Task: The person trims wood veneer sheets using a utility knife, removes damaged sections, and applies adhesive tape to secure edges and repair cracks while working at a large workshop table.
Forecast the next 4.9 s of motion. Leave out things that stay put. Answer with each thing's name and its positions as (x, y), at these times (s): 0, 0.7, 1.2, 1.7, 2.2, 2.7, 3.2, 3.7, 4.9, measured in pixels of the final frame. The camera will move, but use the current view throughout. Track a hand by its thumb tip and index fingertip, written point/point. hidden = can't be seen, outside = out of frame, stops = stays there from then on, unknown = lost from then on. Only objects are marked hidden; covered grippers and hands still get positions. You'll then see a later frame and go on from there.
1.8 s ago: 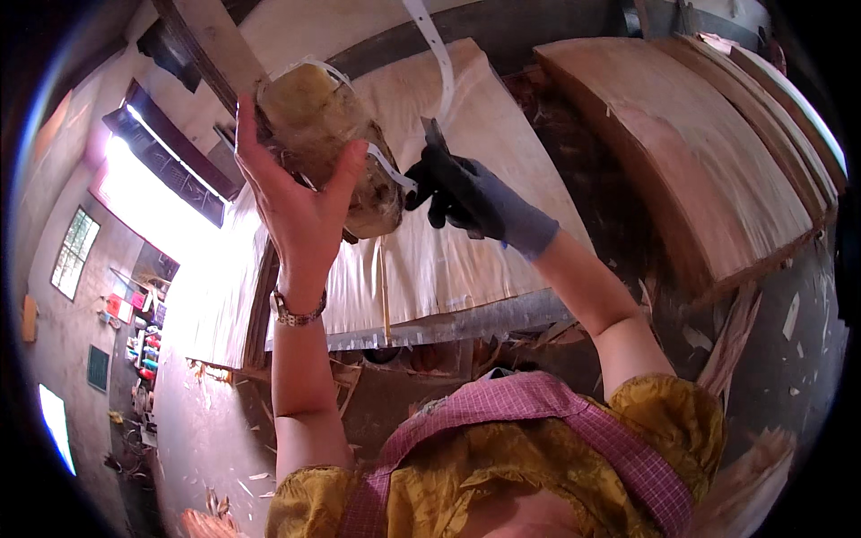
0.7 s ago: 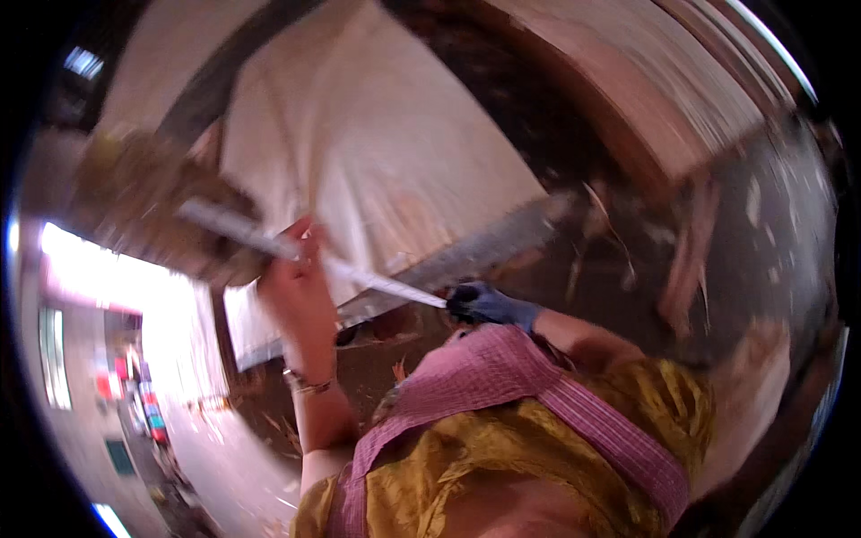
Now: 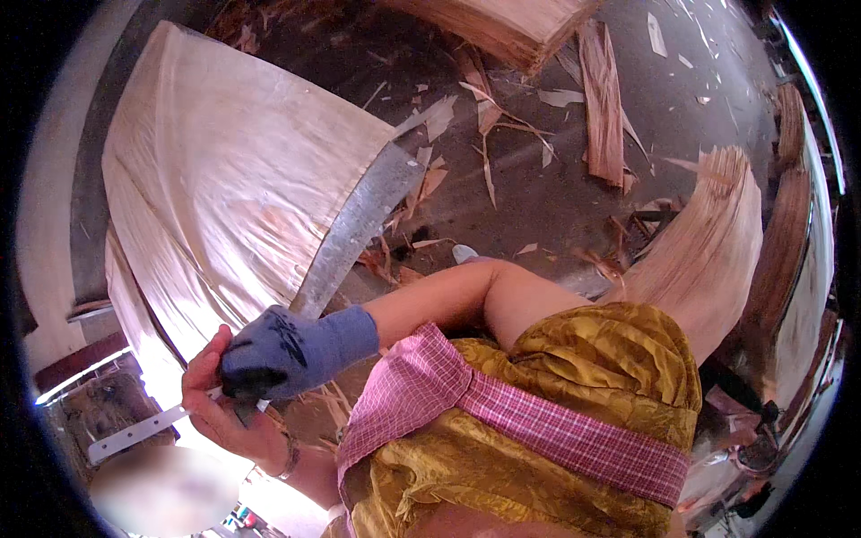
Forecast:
utility knife: (245, 408) (318, 303) (485, 125) (487, 100) (476, 140) (513, 180) (622, 320) (368, 383) (240, 429)
white perforated tape strip: (202, 401) hidden hidden hidden (411, 144) (411, 144) (411, 144) (411, 144) hidden
long reddish veneer offcut: (475, 78) (475, 78) (475, 78) (475, 70) (443, 76) (442, 100) (444, 243) (279, 408) (203, 448)
thin veneer sliver: (515, 121) (515, 121) (515, 121) (511, 129) (508, 137) (501, 197) (590, 227) (511, 224) (511, 224)
left hand: (180, 394)/(214, 342) (296, 152)/(302, 148) (344, 139)/(320, 133) (321, 140)/(295, 161) (348, 128)/(317, 136) (409, 137)/(402, 106) (465, 253)/(468, 252) (319, 371)/(325, 362) (209, 428)/(210, 420)
right hand: (250, 396)/(237, 372) (325, 321)/(331, 286) (482, 129)/(485, 127) (487, 96)/(492, 97) (478, 140)/(477, 140) (512, 190)/(505, 180) (620, 326)/(625, 312) (361, 388)/(364, 372) (239, 433)/(233, 421)

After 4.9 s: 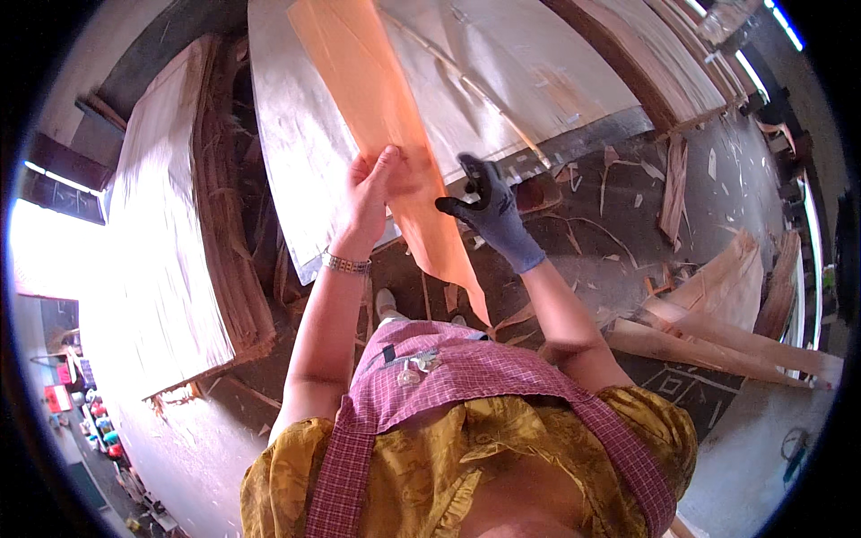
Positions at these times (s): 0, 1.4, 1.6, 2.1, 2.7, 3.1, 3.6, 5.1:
utility knife: (471, 182) (366, 170) (372, 174) (353, 204) (342, 242) (307, 204) (322, 230) (329, 238)
long reddish veneer offcut: (390, 141) (372, 204) (378, 206) (351, 223) (348, 249) (353, 248) (364, 247) (367, 246)
left hand: (390, 149)/(399, 146) (305, 174)/(307, 177) (305, 175)/(308, 179) (278, 195)/(281, 199) (300, 204)/(294, 179) (293, 191)/(299, 174) (303, 197)/(304, 176) (308, 208)/(292, 162)
right hand: (446, 193)/(465, 165) (354, 178)/(366, 181) (361, 186)/(370, 188) (345, 207)/(356, 209) (335, 251)/(349, 244) (305, 216)/(315, 210) (325, 244)/(328, 228) (322, 254)/(333, 245)

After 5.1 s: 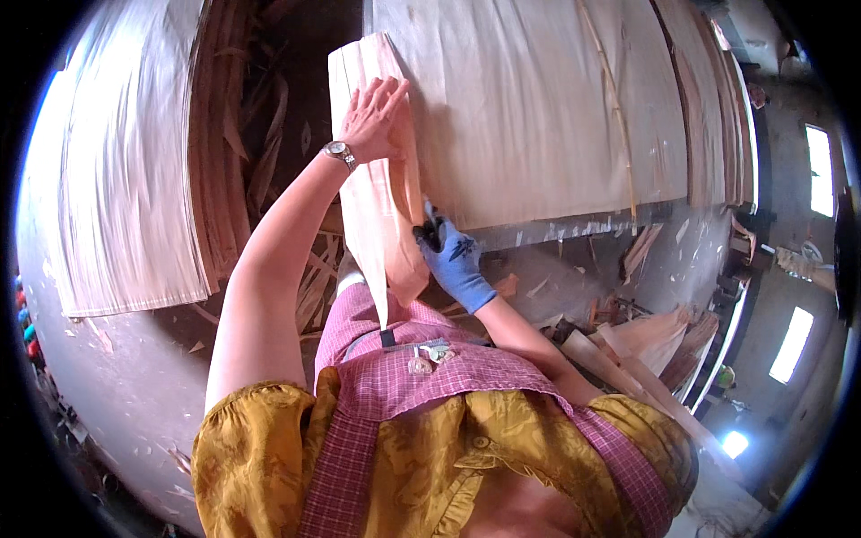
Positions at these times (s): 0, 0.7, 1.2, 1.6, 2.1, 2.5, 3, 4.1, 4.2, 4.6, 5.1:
utility knife: (430, 215) (450, 206) (552, 270) (607, 266) (576, 228) (568, 193) (587, 205) (625, 302) (649, 302) (662, 291) (543, 223)
white perforated tape strip: hidden hidden (584, 193) (584, 193) (584, 193) (583, 191) (604, 200) (665, 283) (685, 301) (675, 306) (525, 236)
long reddish veneer offcut: (379, 175) (306, 218) (368, 233) (393, 225) (393, 225) (393, 225) (393, 225) (393, 225) (393, 225) (393, 225) hidden
left hand: (397, 151)/(406, 82) (290, 213)/(295, 194) (418, 302)/(401, 290) (657, 223)/(661, 214) (674, 197)/(673, 179) (669, 186)/(671, 165) (673, 193)/(672, 173) (667, 274)/(662, 277) (673, 289)/(671, 288) (675, 321)/(690, 265) (412, 185)/(395, 155)
right hand: (418, 233)/(431, 224) (438, 227)/(430, 216) (547, 276)/(541, 273) (605, 265)/(600, 261) (576, 227)/(574, 228) (570, 199)/(569, 196) (587, 213)/(586, 211) (619, 304)/(625, 298) (642, 304)/(649, 299) (650, 301)/(652, 287) (534, 244)/(528, 244)

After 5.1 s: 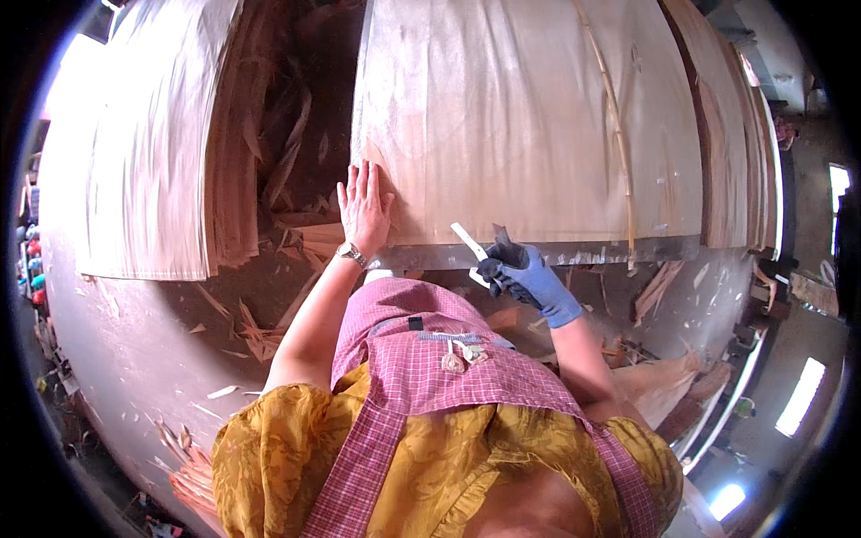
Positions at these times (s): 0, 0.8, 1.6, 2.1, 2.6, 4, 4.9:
utility knife: (503, 239) (424, 147) (444, 129) (419, 204) (417, 187) (411, 208) (546, 201)
white perforated tape strip: (474, 247) (410, 165) (443, 165) (402, 213) (398, 197) (387, 196) (386, 203)
small reddish veneer patch: (379, 195) (385, 171) (388, 198) (385, 177) stops
left hand: (387, 194)/(372, 164) (397, 197)/(390, 164) (383, 190)/(376, 155) (413, 252)/(395, 216) (394, 226)/(380, 216) (415, 263)/(400, 222) (401, 235)/(371, 202)
right hand: (491, 260)/(486, 260) (415, 168)/(411, 168) (440, 146)/(442, 146) (411, 219)/(425, 222) (411, 203)/(409, 205) (412, 224)/(428, 215) (532, 207)/(540, 207)

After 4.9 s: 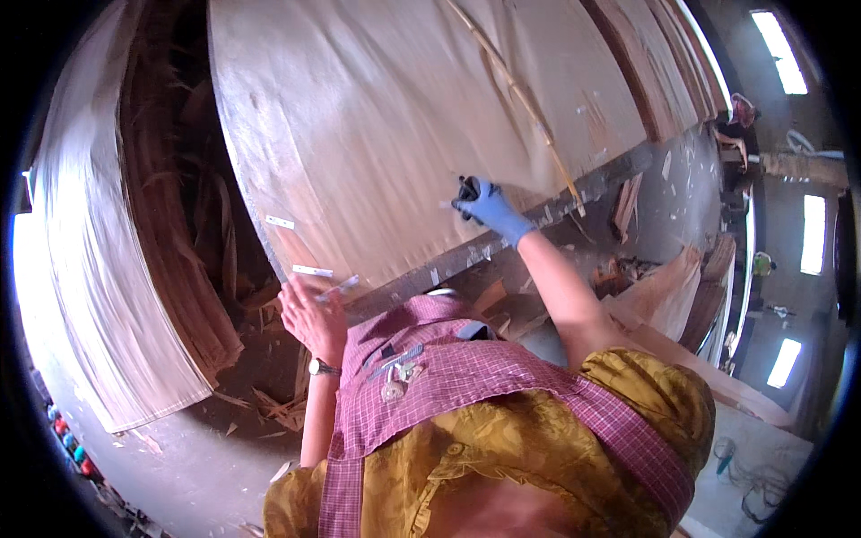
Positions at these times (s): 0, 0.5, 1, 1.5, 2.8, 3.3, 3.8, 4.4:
utility knife: (464, 188) (574, 187) (531, 201) (559, 158) (723, 124) (728, 110) (718, 92) (705, 104)
large pale veneer sheet: (410, 121) (453, 75) (493, 38) (517, 19) (644, 51) (662, 45) (658, 35) (662, 49)
thin bamboo stick: (515, 87) (511, 76) (529, 187) hidden hidden hidden hidden hidden
left hand: (339, 293)/(298, 276) (311, 270)/(300, 275) (543, 105)/(535, 91) (605, 117)/(591, 107) (642, 149)/(630, 148) (634, 104)/(622, 111) (646, 85)/(648, 89) (659, 98)/(650, 97)
right hand: (452, 202)/(461, 197) (554, 193)/(568, 179) (528, 214)/(531, 199) (552, 165)/(554, 150) (720, 123)/(715, 122) (725, 108)/(721, 108) (717, 91)/(716, 94) (703, 100)/(700, 101)

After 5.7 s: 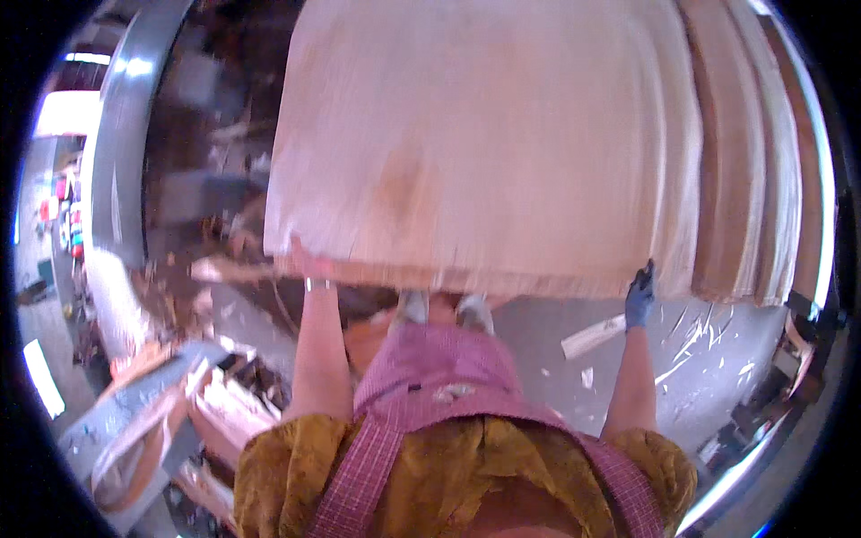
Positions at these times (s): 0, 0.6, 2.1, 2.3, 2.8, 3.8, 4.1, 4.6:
utility knife: (650, 270) (630, 283) (617, 313) (624, 328) (659, 373) (184, 229) (136, 286) (131, 192)
large pale veneer sheet: (471, 134) (469, 175) (520, 108) (511, 88) stops
thin bamboo stick: hidden hidden hidden hidden (710, 209) (137, 150) (98, 199) (84, 219)
left hand: (292, 236)/(306, 225) (312, 253)/(312, 256) (427, 255)/(423, 222) (439, 249)/(436, 214) (447, 244)/(439, 221) (195, 303)/(196, 294) (130, 295)/(137, 291) (106, 297)/(111, 298)
right hand: (640, 271)/(650, 258) (623, 283)/(633, 272) (613, 306)/(610, 313) (623, 320)/(618, 329) (655, 373)/(664, 366) (178, 224)/(187, 226) (133, 287)/(137, 286) (127, 195)/(133, 182)

